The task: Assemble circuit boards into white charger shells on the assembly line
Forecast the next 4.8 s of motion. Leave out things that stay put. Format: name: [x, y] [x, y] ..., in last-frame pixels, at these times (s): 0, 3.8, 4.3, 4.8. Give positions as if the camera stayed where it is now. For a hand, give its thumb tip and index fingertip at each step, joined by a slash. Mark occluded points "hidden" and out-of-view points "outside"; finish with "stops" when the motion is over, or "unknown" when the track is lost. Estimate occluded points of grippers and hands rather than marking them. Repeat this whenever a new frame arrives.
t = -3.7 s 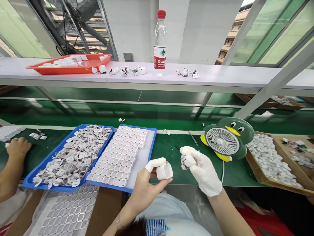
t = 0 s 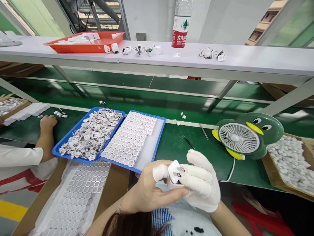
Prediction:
circuit board with wired plug cap: [183, 115] hidden hidden [151, 132]
left hand: [186, 192]/[181, 176] [84, 109]/[84, 110] [90, 108]/[89, 108] [121, 132]/[120, 134]

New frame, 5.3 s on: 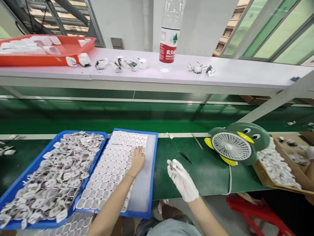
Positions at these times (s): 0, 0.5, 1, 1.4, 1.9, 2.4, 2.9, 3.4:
white charger shell: hidden [179, 176] [167, 164] [191, 184] [203, 207] [210, 211] [225, 217] [198, 191]
circuit board with wired plug cap: [171, 165] [195, 164] [200, 162] [218, 183] [227, 210] [237, 220] [220, 208] [194, 177]
left hand: [149, 156]/[148, 152] [181, 179]/[175, 163] [179, 165]/[174, 161] [196, 191]/[191, 171] [204, 208]/[207, 193] [211, 216]/[219, 205] [223, 219]/[218, 212] [201, 183]/[198, 188]
right hand: [176, 168]/[174, 162] [195, 168]/[193, 157] [202, 164]/[196, 152] [216, 190]/[212, 181] [226, 208]/[230, 194] [226, 214]/[231, 187] [221, 214]/[236, 208] [202, 196]/[194, 179]

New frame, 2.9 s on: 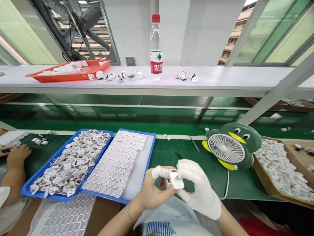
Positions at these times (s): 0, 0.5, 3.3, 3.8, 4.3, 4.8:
white charger shell: [177, 182] [167, 169] hidden hidden hidden hidden
circuit board with wired plug cap: [175, 176] [166, 159] hidden hidden hidden hidden
white charger shell: hidden hidden hidden hidden [138, 146] [140, 155]
circuit board with wired plug cap: [207, 130] [207, 130] [207, 130] [207, 130] [157, 108] [176, 152]
left hand: [177, 185]/[172, 179] [168, 162]/[168, 168] [87, 141]/[90, 142] [138, 151]/[140, 154] [142, 147]/[143, 144] [143, 158]/[140, 146]
right hand: [178, 185]/[179, 171] [169, 173]/[167, 161] unknown

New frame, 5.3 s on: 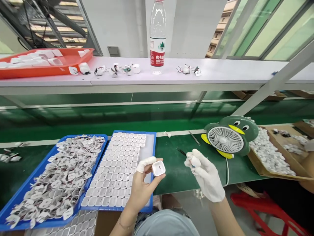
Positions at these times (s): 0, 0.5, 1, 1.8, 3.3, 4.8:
white charger shell: [158, 168] [165, 183] [166, 192] [165, 201] [159, 213] [158, 207]
circuit board with wired plug cap: [195, 163] [177, 180] [174, 188] [174, 185] [169, 211] [171, 192]
left hand: [161, 173]/[154, 159] [167, 188]/[168, 173] [168, 194]/[168, 179] [169, 205]/[160, 189] [166, 229]/[161, 203] [166, 235]/[164, 208]
right hand: [193, 167]/[195, 150] [184, 186]/[175, 173] [175, 207]/[157, 192] [170, 199]/[172, 194] [165, 227]/[171, 213] [165, 199]/[168, 194]

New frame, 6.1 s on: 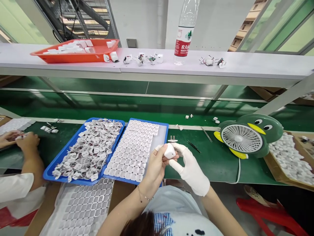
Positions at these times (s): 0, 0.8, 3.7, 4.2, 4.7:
white charger shell: [170, 152] [169, 159] hidden hidden hidden
circuit board with wired plug cap: [172, 142] [171, 149] hidden hidden hidden
circuit board with wired plug cap: [216, 120] [216, 120] [216, 120] [196, 96] [184, 82]
left hand: [169, 144]/[172, 148] [167, 150]/[172, 156] [119, 133]/[118, 128] [152, 137]/[155, 139] [167, 131]/[166, 129]
right hand: [170, 160]/[170, 145] [178, 153]/[172, 147] [178, 129]/[179, 129] [175, 120]/[175, 117] [175, 113]/[175, 113]

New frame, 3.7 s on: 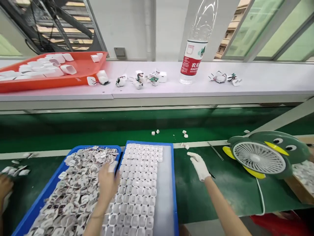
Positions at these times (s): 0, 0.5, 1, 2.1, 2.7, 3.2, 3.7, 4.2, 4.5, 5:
white charger shell: hidden hidden [177, 162] [269, 218] [219, 197] [235, 205] [233, 209] [234, 210] [231, 209] [250, 221]
circuit board with wired plug cap: [185, 134] [186, 135] [186, 135] [271, 185] [253, 191] [261, 196] [273, 219] [277, 222] [273, 221] [286, 227]
left hand: [119, 170]/[117, 163] [161, 167]/[163, 167] [182, 163]/[179, 159] [268, 222]/[276, 201] [231, 195]/[218, 185] [241, 212]/[229, 190] [237, 213]/[234, 198] [238, 215]/[235, 200] [237, 215]/[232, 200] [252, 224]/[256, 214]
right hand: [191, 155]/[191, 152] [183, 140]/[182, 136] [182, 132]/[181, 131] [274, 179]/[247, 167] [247, 186]/[232, 172] [252, 194]/[240, 173] [257, 212]/[258, 201] [259, 215]/[259, 202] [257, 216]/[256, 201] outside/[280, 181]

